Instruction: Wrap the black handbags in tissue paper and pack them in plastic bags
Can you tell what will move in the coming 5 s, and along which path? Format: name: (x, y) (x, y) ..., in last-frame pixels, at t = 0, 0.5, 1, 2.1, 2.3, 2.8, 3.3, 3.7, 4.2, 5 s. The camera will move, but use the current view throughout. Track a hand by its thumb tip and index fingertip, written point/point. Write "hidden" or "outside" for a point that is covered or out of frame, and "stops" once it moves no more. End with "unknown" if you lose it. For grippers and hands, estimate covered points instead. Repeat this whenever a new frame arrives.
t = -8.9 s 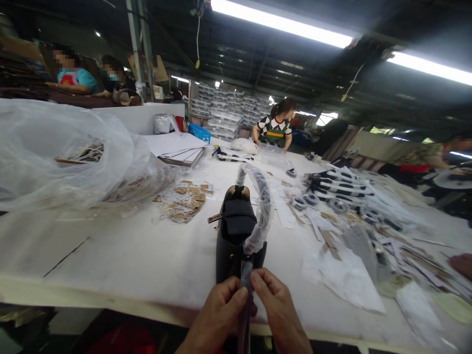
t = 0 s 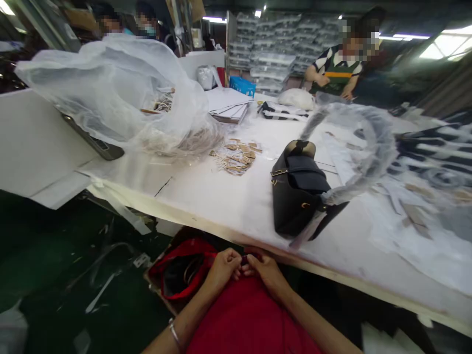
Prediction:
left hand: (244, 256)/(240, 262) (235, 249)/(231, 257) (241, 247)/(242, 244) (244, 243)/(243, 259) (246, 246)/(244, 258) (242, 249)/(243, 254) (240, 257)/(240, 254) (238, 256)/(235, 257) (239, 258)/(237, 249) (239, 251)/(240, 249)
right hand: (248, 255)/(245, 251) (249, 248)/(251, 263) (253, 243)/(255, 265) (248, 256)/(249, 268) (248, 260)/(250, 267) (248, 265)/(247, 260) (243, 264)/(244, 264) (242, 260)/(241, 266) (242, 256)/(241, 261) (237, 260)/(239, 258)

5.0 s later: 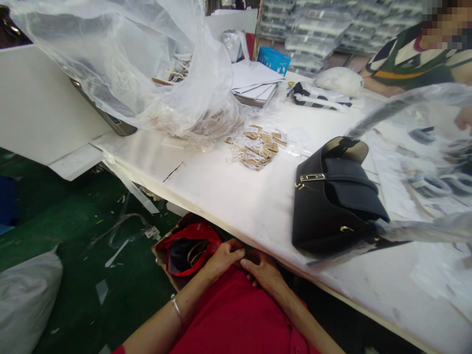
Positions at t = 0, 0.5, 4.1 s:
right hand: (242, 260)/(244, 257) (245, 262)/(248, 260) (277, 337)/(255, 323)

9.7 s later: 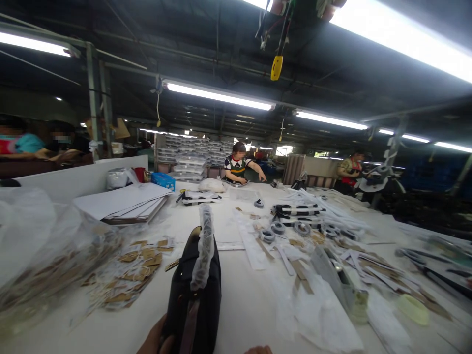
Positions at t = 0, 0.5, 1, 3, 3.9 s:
black handbag with plastic-wrapped handle: hidden hidden (198, 298) (198, 300) (211, 292)

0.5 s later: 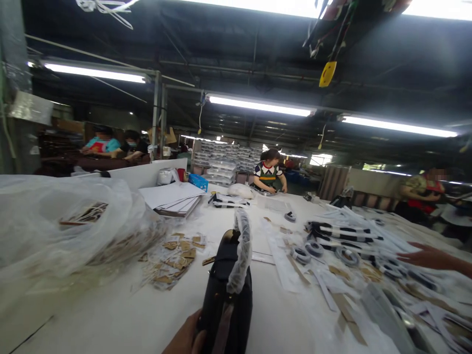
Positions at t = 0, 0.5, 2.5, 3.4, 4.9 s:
black handbag with plastic-wrapped handle: hidden (229, 300) (229, 302) (245, 298) (249, 298)

